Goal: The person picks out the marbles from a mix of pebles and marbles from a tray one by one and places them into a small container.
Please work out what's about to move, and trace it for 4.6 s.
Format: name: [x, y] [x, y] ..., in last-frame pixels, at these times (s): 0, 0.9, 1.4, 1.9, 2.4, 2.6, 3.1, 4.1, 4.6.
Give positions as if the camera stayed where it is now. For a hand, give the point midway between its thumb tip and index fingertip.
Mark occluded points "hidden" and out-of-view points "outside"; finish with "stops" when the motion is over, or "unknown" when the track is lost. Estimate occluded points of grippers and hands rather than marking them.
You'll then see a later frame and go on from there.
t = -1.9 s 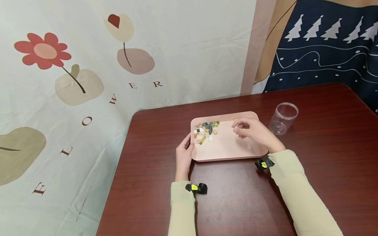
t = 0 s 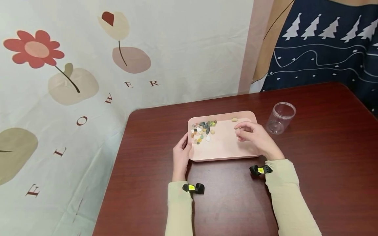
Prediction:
clear pale marble: [237, 130] [240, 129] [247, 124] [253, 120] [259, 118] [261, 117] [269, 115] [279, 114] [281, 114]
right hand: [231, 130] [234, 128] [241, 123] [248, 119] [254, 117] [256, 116] [263, 114] [273, 114] [276, 114]

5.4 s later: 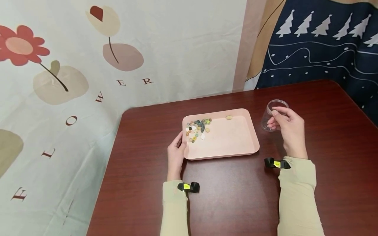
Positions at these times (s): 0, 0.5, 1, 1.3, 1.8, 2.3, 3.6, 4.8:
right hand: [268, 111] [269, 110] [270, 111] [270, 111] [271, 111] [270, 110] [263, 113] [253, 114]

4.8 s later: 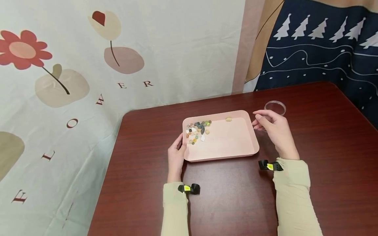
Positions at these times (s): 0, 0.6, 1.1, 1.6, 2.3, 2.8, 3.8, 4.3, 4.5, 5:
right hand: [252, 115] [239, 117] [235, 116] [228, 114] [218, 119] [213, 122] [205, 122] [205, 124] stops

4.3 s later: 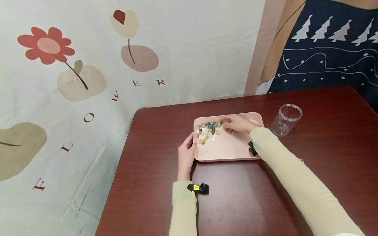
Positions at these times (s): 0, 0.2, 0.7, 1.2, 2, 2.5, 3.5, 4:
dark brown marble: [221, 123] [221, 123] [221, 123] [222, 125] [225, 125] [225, 123] [226, 121] [230, 122]
right hand: [216, 124] [217, 125] [217, 126] [217, 127] [219, 127] [220, 125] [221, 122] [224, 123]

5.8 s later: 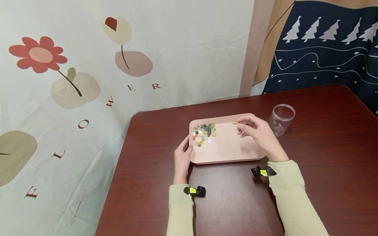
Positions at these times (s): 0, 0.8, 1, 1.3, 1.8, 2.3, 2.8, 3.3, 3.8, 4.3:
dark brown marble: [238, 124] [246, 121] [250, 119] [258, 117] [273, 113] [279, 112] [284, 112] stops
right hand: [234, 123] [241, 121] [246, 120] [254, 118] [269, 114] [275, 113] [279, 113] stops

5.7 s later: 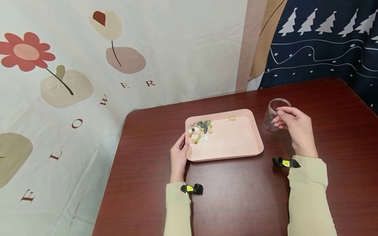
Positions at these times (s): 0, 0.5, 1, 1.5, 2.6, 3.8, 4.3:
right hand: [275, 111] [272, 111] [266, 111] [254, 114] [223, 123] [210, 122] [208, 121]

